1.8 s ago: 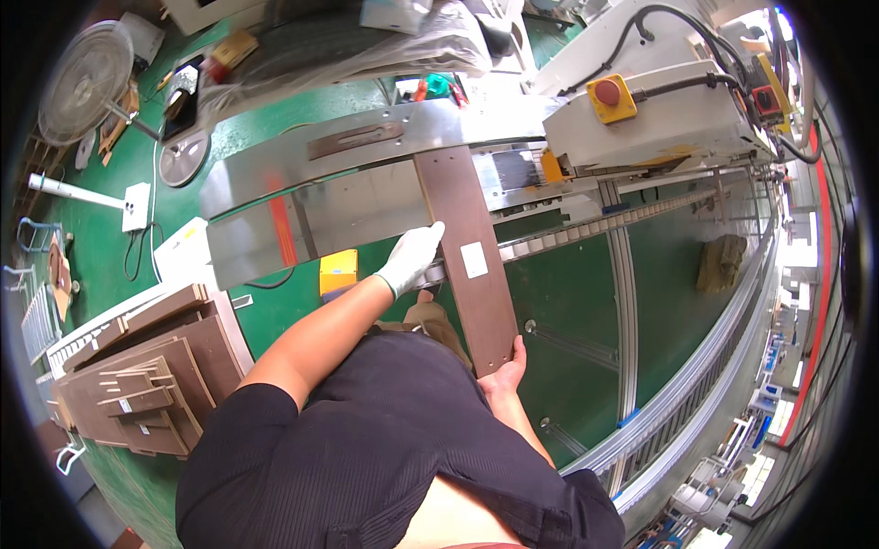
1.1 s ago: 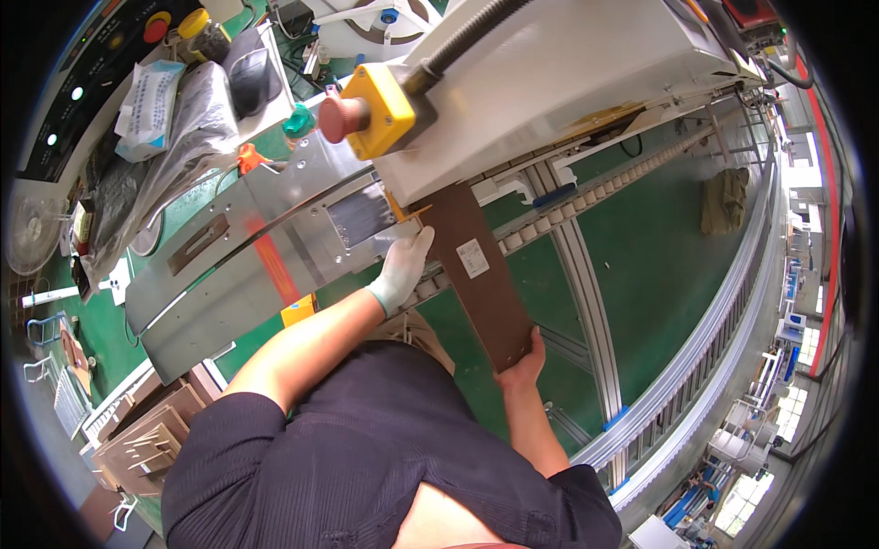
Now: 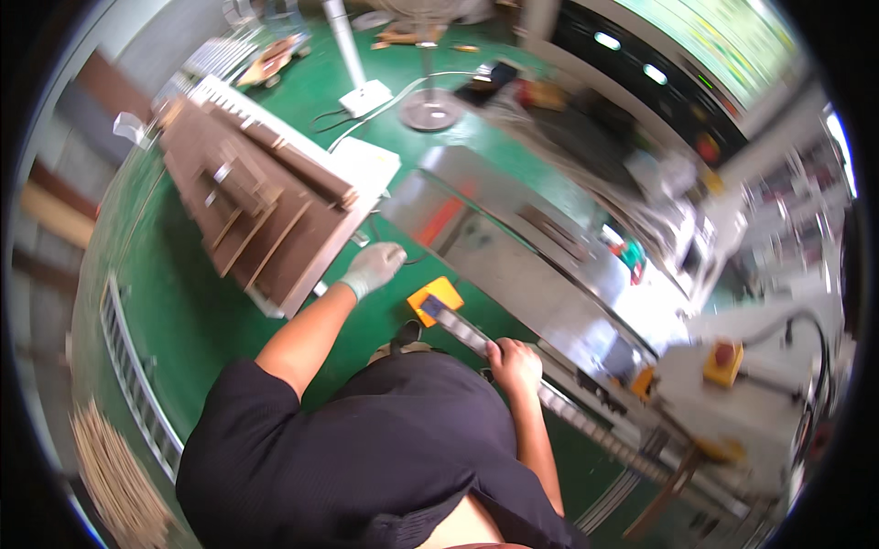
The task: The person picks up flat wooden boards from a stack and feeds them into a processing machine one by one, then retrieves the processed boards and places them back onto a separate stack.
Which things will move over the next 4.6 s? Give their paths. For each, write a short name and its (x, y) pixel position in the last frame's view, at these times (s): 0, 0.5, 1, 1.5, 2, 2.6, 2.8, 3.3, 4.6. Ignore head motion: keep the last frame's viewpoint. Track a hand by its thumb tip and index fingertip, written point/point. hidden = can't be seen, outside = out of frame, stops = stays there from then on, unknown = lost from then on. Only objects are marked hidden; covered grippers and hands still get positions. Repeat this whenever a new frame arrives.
long thin brown wooden strip: (243, 173) (243, 173) (250, 197) (326, 194) (322, 174) (265, 128) (243, 122) (221, 150) (231, 151)
small square brown board: (231, 185) (231, 185) (231, 185) (231, 185) (231, 185) (231, 185) (231, 185) (229, 185) (360, 199)
left hand: (405, 254)/(400, 252) (255, 206)/(263, 216) (270, 225)/(279, 225) (333, 277)/(339, 270) (296, 212)/(300, 211) (236, 191)/(227, 182) (235, 188)/(227, 180) (232, 187)/(226, 181) (334, 186)/(348, 184)
right hand: (492, 346)/(502, 345) (481, 307)/(491, 311) (481, 306)/(485, 305) (318, 252)/(341, 230) (329, 218)/(345, 201) (275, 144)/(282, 129) (254, 129)/(258, 116) (235, 144)/(229, 134) (397, 205)/(400, 202)

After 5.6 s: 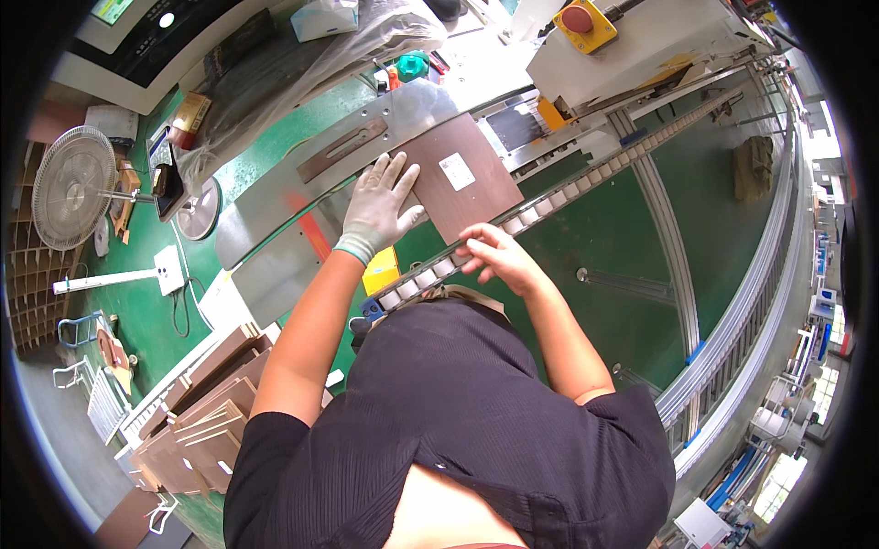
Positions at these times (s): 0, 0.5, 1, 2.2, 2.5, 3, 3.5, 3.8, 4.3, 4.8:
small square brown board: (457, 176) (539, 136) (604, 121) hidden hidden hidden hidden hidden hidden hidden
medium rectangular brown board: (213, 460) (213, 460) (213, 460) (231, 452) (244, 462) (254, 489) (232, 449) (243, 391) (343, 293) (438, 210)
left hand: (419, 208)/(413, 165) (406, 203)/(399, 175) (394, 209)/(387, 183) (276, 474)/(278, 471) (293, 476)/(293, 472) (300, 474)/(298, 455) (260, 448)/(257, 433) (253, 407)/(252, 384) (323, 338)/(319, 321) (350, 281)/(369, 275)
right hand: (471, 239)/(463, 238) (554, 162)/(546, 179) (557, 167)/(559, 166) (339, 389)/(333, 374) (344, 391)/(343, 379) (287, 436)/(286, 415) (278, 394)/(270, 379) (327, 301)/(321, 281) (415, 256)/(410, 224) (436, 276)/(422, 253)

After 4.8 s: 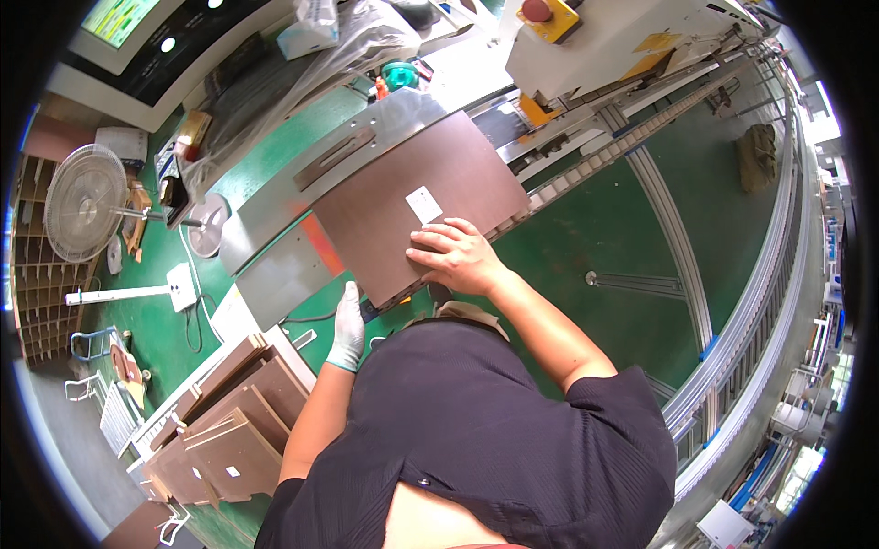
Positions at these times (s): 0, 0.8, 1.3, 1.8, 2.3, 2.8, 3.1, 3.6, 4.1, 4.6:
medium rectangular brown board: (422, 206) (541, 131) (565, 193) (565, 193) (565, 193) (565, 193) (565, 193) hidden hidden hidden
large notched brown board: (233, 464) (233, 464) (233, 464) (244, 470) (266, 461) (238, 406) (368, 345) (454, 293) (516, 232) (584, 192)
left hand: (349, 285)/(368, 279) (361, 287)/(365, 285) (338, 455)/(343, 453) (307, 458)/(313, 458) (300, 465)/(298, 453) (285, 405)/(297, 387) (389, 359)/(394, 362) (394, 304)/(397, 292) (355, 271)/(338, 237) (350, 272)/(337, 236)
right hand: (430, 276)/(414, 252) (570, 179)/(580, 154) (377, 287)/(373, 282) (317, 392)/(324, 388) (298, 382)/(304, 373) (369, 326)/(371, 311) (530, 358)/(525, 344) (538, 358)/(540, 351) (585, 321)/(581, 333) (642, 273)/(629, 274)

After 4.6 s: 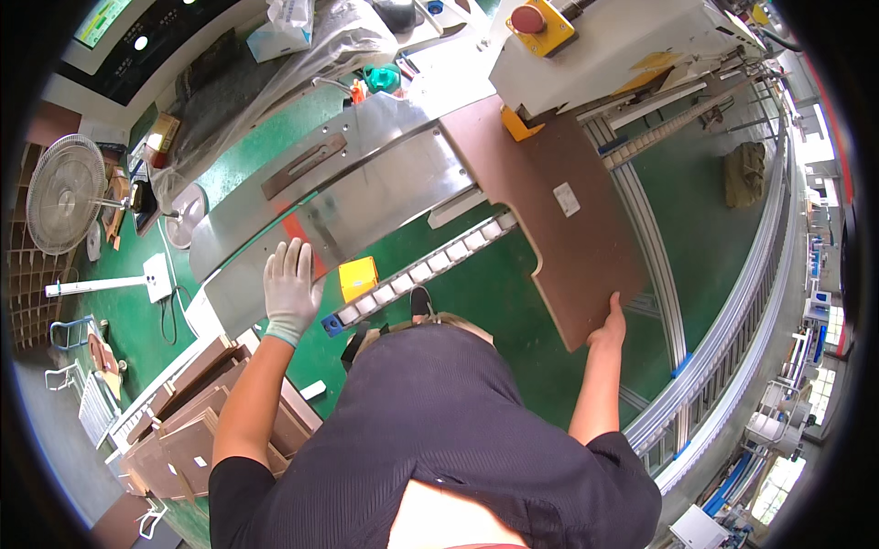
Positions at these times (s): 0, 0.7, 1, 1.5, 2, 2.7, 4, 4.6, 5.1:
large notched brown board: (563, 209) (639, 213) (639, 213) (639, 213) hidden hidden hidden hidden hidden
brown board with drilled holes: (195, 460) (195, 460) (195, 460) (204, 469) (214, 479) (226, 449) (470, 240) (570, 188) (644, 204)
left hand: (317, 282)/(305, 245) (332, 312)/(311, 281) (253, 431)/(246, 436) (253, 460)/(259, 466) (274, 470)/(281, 465) (263, 450)/(267, 436) (305, 291)/(286, 265) (302, 296)/(285, 268) (272, 337)/(249, 314)
right hand: (617, 293)/(604, 292) (353, 298)/(352, 278) (342, 299)/(347, 290) (345, 263)/(362, 254) (297, 384)/(300, 378) (285, 390)/(287, 376) (518, 313)/(516, 313) (614, 262)/(607, 262) (340, 308)/(328, 275)

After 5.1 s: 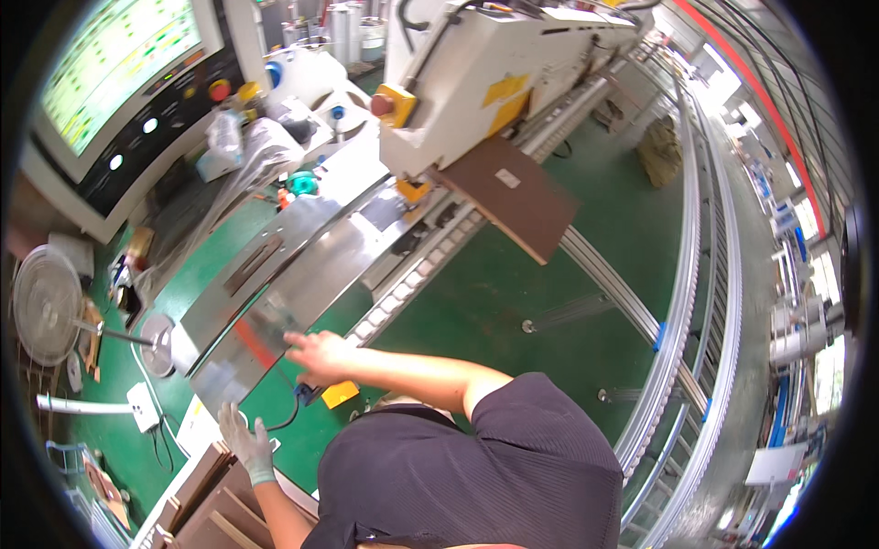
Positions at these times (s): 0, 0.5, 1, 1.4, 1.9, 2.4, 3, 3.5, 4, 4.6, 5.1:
brown board with drilled holes: outside outside outside outside (235, 522) (293, 432) (360, 355) (368, 335) (375, 317) (429, 263) (486, 218)
left hand: (256, 424)/(231, 404) outside outside (310, 520)/(318, 508) (281, 546)/(280, 534) (267, 426)/(276, 412) (141, 302)/(123, 300) (146, 313)/(124, 305) (245, 353)/(220, 335) (234, 360)/(212, 340) (225, 358)/(206, 340)
right hand: (309, 380)/(293, 354) (298, 381)/(293, 367) (265, 426)/(260, 419) (271, 501)/(277, 487) (258, 461)/(267, 454) (437, 399)/(437, 390) (449, 385)/(448, 378) (455, 375)/(440, 371) (462, 358)/(447, 359) (503, 312)/(489, 318) (548, 267)/(540, 266)

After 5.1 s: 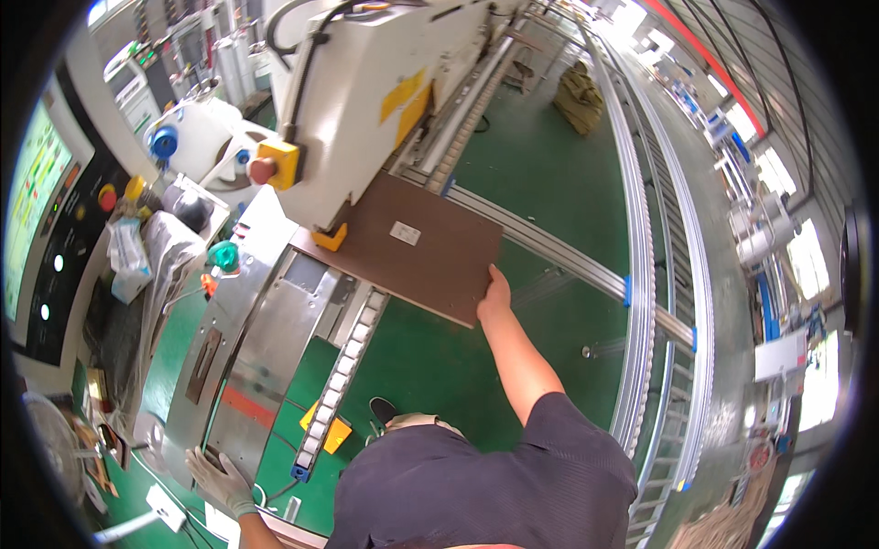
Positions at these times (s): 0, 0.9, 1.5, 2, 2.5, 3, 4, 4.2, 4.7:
brown board with drilled holes: (409, 243) (595, 296) (595, 296) hidden hidden hidden hidden hidden hidden
brown board with drilled holes: outside outside outside outside outside outside outside (283, 505) (325, 401)
left hand: (218, 459)/(194, 449) (303, 450)/(282, 429) (283, 483)/(259, 469) outside outside outside outside (293, 526)/(293, 509) (275, 460)/(258, 442)
right hand: (491, 264)/(483, 264) (427, 452)/(429, 448) (376, 472)/(375, 462) (369, 470)/(369, 462) (336, 436)/(340, 428) outside/(294, 544) (299, 484)/(299, 473) (382, 446)/(384, 430) (420, 416)/(430, 406)

